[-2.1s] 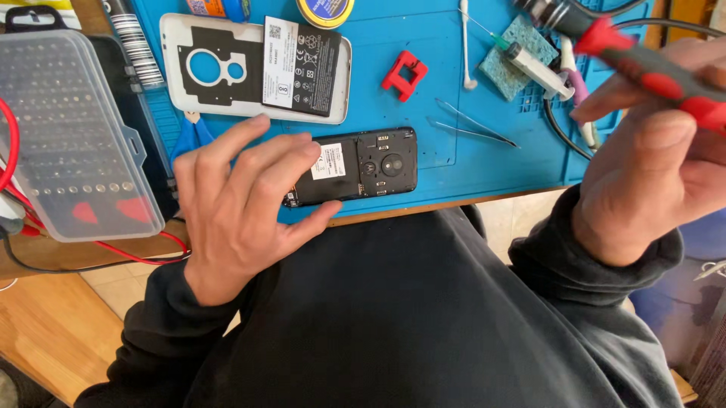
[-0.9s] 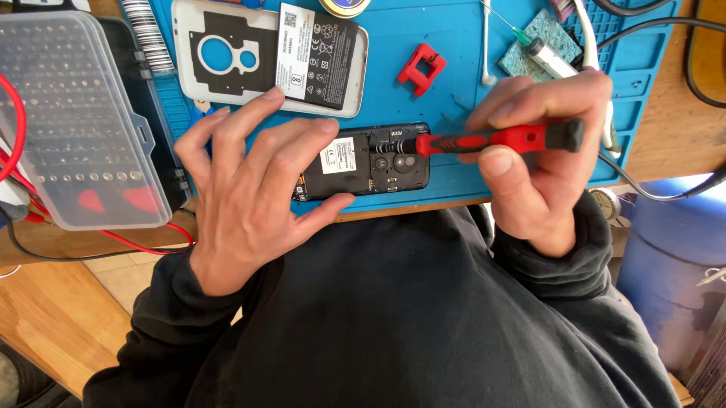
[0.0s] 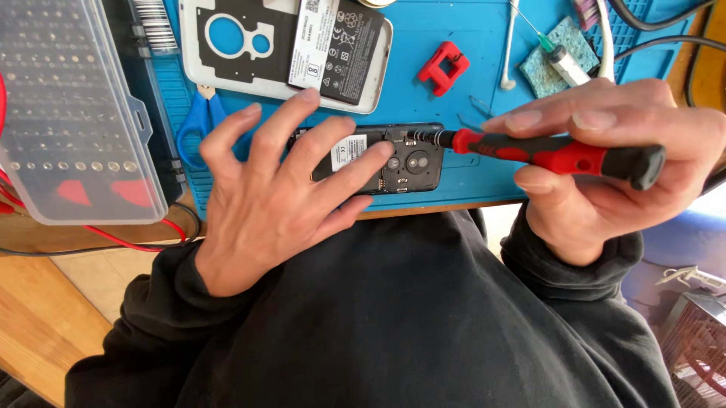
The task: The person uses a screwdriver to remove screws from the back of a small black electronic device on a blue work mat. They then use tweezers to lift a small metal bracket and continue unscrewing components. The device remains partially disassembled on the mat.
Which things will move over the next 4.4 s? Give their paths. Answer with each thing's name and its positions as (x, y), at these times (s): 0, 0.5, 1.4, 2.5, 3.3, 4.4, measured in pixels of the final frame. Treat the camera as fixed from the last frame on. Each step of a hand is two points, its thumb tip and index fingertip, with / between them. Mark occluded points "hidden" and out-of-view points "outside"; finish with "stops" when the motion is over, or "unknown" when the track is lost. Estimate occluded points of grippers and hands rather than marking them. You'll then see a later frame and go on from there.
red and black screwdriver: (533, 152) (512, 149) (506, 156) (510, 160) (518, 154) (499, 162)
right hand: (524, 171)/(600, 123) (496, 172)/(562, 120) (493, 180)/(555, 134) (498, 181)/(550, 135) (505, 179)/(573, 133) (486, 186)/(528, 134)

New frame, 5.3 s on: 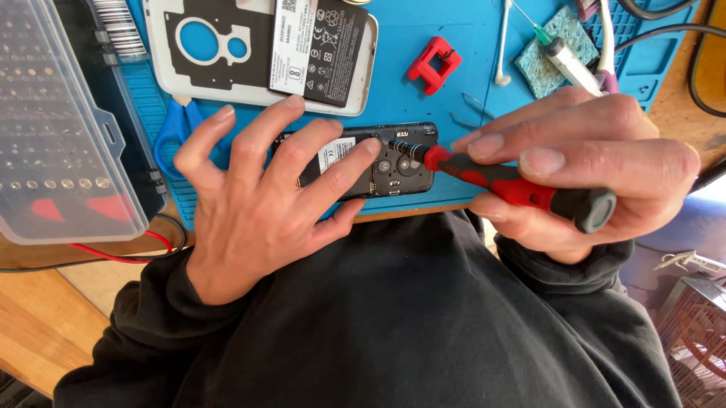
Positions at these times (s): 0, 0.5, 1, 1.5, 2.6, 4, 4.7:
red and black screwdriver: (497, 178) (495, 175) (497, 179) (490, 177) (455, 182) (423, 196) (407, 194)
right hand: (482, 202)/(533, 155) (481, 200)/(524, 152) (474, 204)/(536, 161) (477, 200)/(523, 153) (446, 207)/(462, 180) (402, 217)/(473, 290) (408, 219)/(465, 251)

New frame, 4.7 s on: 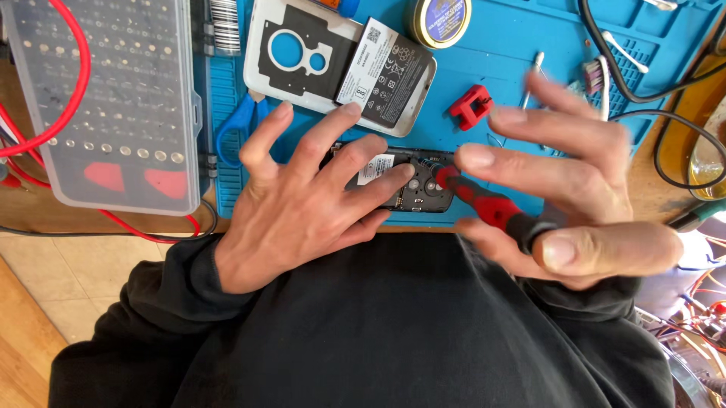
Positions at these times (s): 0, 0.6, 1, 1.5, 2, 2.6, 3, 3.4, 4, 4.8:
red and black screwdriver: (485, 204) (491, 206) (469, 218) (490, 203) (500, 209) (498, 211) (490, 215) (499, 213) (479, 221) (613, 229)
right hand: (464, 227)/(560, 243) (465, 233)/(567, 246) (504, 257)/(529, 267) (459, 238)/(563, 241) (459, 213)/(573, 254) (457, 212)/(562, 251) (441, 234)/(564, 264) (459, 231)/(564, 258) (435, 232)/(545, 269) (641, 276)/(665, 240)

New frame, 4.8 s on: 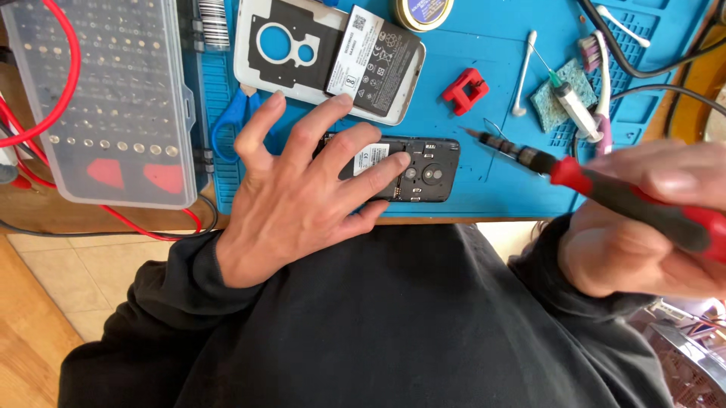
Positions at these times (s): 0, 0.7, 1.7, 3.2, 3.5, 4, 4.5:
red and black screwdriver: (613, 195) (484, 243) (381, 208) (383, 187) (382, 190) (364, 210) (332, 213)
metal tweezers: (501, 138) (501, 138) (518, 99) (515, 103) (525, 131) (494, 180) (471, 188)
left hand: (386, 184)/(396, 159) (431, 179)/(454, 185) (407, 175)/(419, 172) (410, 162)/(414, 159) (405, 166)/(418, 162) (406, 194)/(389, 190) (381, 206)/(359, 179)
right hand: (644, 241)/(669, 204) (473, 259)/(489, 270) (543, 97)/(553, 88) (554, 87)/(558, 86) (575, 109)/(572, 106) (525, 167)/(520, 164) (493, 180)/(490, 177)

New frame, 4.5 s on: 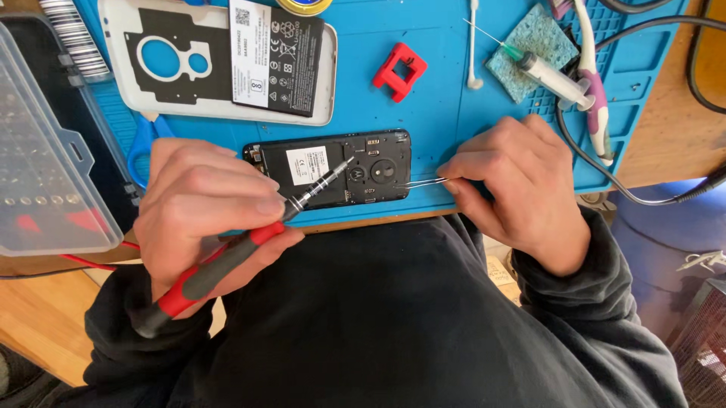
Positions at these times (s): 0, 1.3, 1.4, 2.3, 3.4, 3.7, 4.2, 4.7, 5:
red and black screwdriver: (238, 252) (292, 245) (291, 245) (292, 243) (330, 280) (407, 318) (609, 192) (569, 208) (548, 253)
metal tweezers: (434, 180) (435, 181) (435, 182) (432, 183) (474, 130) stops
left hand: (303, 231)/(267, 207) (342, 223)/(342, 213) (341, 224)/(341, 214) (339, 222)/(341, 217) (381, 241)/(382, 229) (422, 197)/(403, 231) (376, 209)/(376, 172) (388, 181)/(380, 168) (384, 170)/(381, 164)
right hand: (450, 174)/(450, 168) (449, 176)/(450, 165) (450, 173)/(451, 166) (451, 175)/(449, 168) (455, 253)/(479, 196) (419, 323)/(403, 269) (654, 205)/(676, 156) (592, 237)/(637, 182) (564, 291)/(619, 260)

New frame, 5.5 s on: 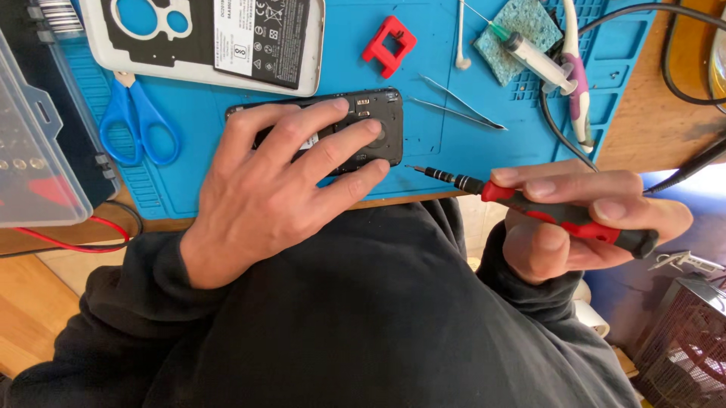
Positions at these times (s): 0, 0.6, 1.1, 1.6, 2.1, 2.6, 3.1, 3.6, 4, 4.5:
red and black screwdriver: (535, 209) (515, 211) (513, 214) (503, 221) (474, 234) (452, 238) (467, 269) (461, 272) (454, 329) (447, 323)
black opened smartphone: (316, 136) (317, 134) (317, 133) (317, 133) (312, 134) (312, 138) (325, 155) (320, 158) (332, 173) (331, 181)
left hand: (373, 145)/(379, 157) (383, 149)/(380, 152) (380, 146)/(379, 154) (380, 146)/(380, 155) (357, 127)/(378, 129) (350, 155)/(374, 128) (356, 173)/(399, 147) (354, 164)/(402, 150) (351, 193)/(396, 170) (350, 202)/(396, 172)
right hand: (554, 223)/(608, 207) (519, 225)/(583, 222) (514, 241)/(575, 227) (505, 248)/(562, 238) (511, 274)/(566, 291) (447, 294)/(525, 319) (432, 273)/(526, 330) (492, 306)/(490, 324) (442, 314)/(477, 400) (425, 315)/(472, 365)

